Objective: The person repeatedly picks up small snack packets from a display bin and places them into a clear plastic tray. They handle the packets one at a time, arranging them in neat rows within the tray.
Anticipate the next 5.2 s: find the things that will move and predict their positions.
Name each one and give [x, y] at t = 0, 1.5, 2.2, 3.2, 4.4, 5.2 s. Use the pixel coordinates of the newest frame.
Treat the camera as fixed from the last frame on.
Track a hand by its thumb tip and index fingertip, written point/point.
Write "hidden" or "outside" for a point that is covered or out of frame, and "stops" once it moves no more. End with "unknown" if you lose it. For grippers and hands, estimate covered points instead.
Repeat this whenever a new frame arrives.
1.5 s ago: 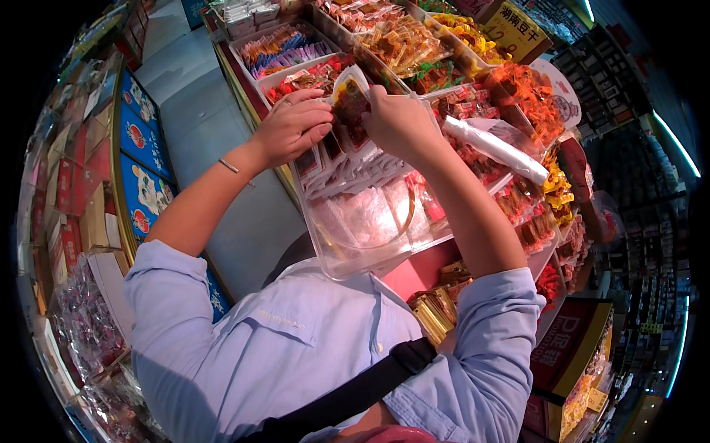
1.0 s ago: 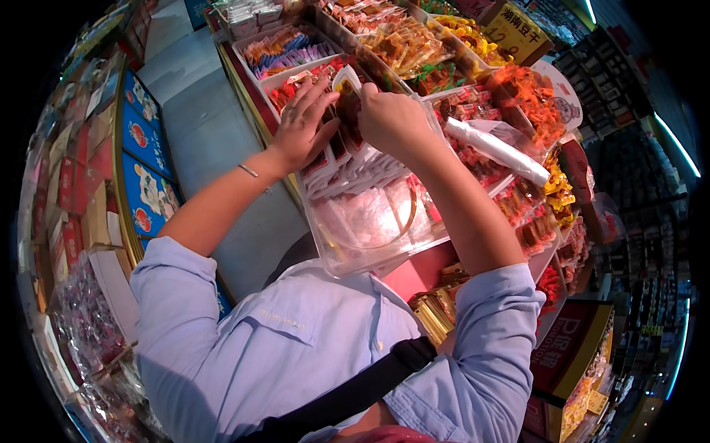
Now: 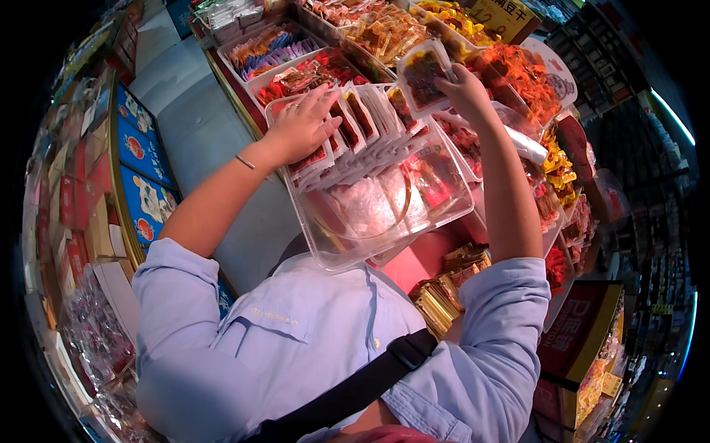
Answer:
clear plastic tray: [372, 177] [372, 177] [372, 177] [372, 177] [368, 177] [405, 182]
white-edged dark snack packet: [425, 78] [431, 87] [438, 103] [425, 102] hidden hidden
left hand: [336, 123]/[333, 93] [404, 114]/[400, 106] [409, 115]/[416, 112] [413, 90]/[399, 87] [300, 96]/[301, 103] [363, 192]/[383, 158]
right hand: [434, 81]/[442, 75] [445, 94]/[451, 92] [449, 114]/[456, 110] [429, 113]/[432, 100] [445, 206]/[453, 203] [386, 205]/[403, 180]

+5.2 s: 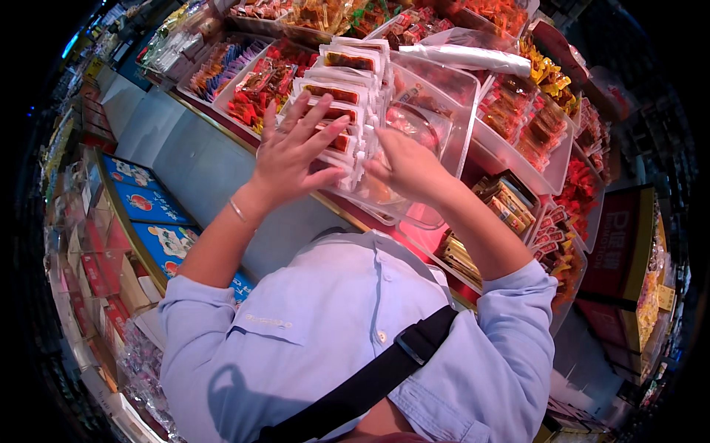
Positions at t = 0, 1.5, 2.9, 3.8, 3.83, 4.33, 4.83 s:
gold snack packet: hidden [491, 201] [517, 189] [472, 139] [472, 140] [468, 145] [466, 133]
gold snack packet: hidden hidden [493, 186] [522, 206] [525, 201] [516, 164] [508, 170]
left hand: [338, 157]/[344, 117] [441, 200]/[468, 187] [449, 189]/[465, 172] [465, 148]/[473, 137] [465, 150]/[474, 138] [471, 148]/[482, 143] [463, 137]/[474, 136]
right hand: [371, 163]/[381, 133] [473, 225]/[475, 219] [529, 190]/[528, 186] [526, 212]/[532, 207] [531, 207]/[535, 200] [532, 168]/[531, 150] [529, 171]/[520, 160]

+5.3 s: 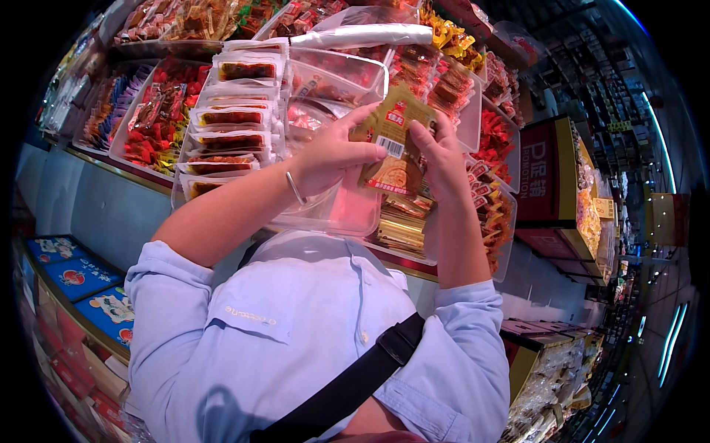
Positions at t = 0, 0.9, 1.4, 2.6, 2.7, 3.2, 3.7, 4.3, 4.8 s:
gold snack packet: [388, 135] [386, 138] [384, 146] [320, 81] [317, 99] [318, 88] [318, 90] [314, 96] [322, 93]
gold snack packet: [397, 142] [383, 138] [378, 145] [326, 82] [321, 100] [325, 90] [324, 91] [318, 100] [327, 97]
left hand: [383, 135]/[392, 116] [378, 128]/[380, 108] [375, 132]/[375, 115] [381, 171]/[403, 151] [382, 175]/[404, 164] [385, 175]/[403, 164] [384, 175]/[401, 164] [381, 173]/[400, 163] [386, 182]/[401, 173]
right hand: [413, 123]/[418, 108] [444, 143]/[448, 143] [431, 190]/[442, 177] [352, 97]/[351, 80] [338, 104]/[336, 92] [349, 94]/[357, 88] [350, 88]/[356, 86] [333, 92]/[335, 86] [346, 87]/[350, 84]

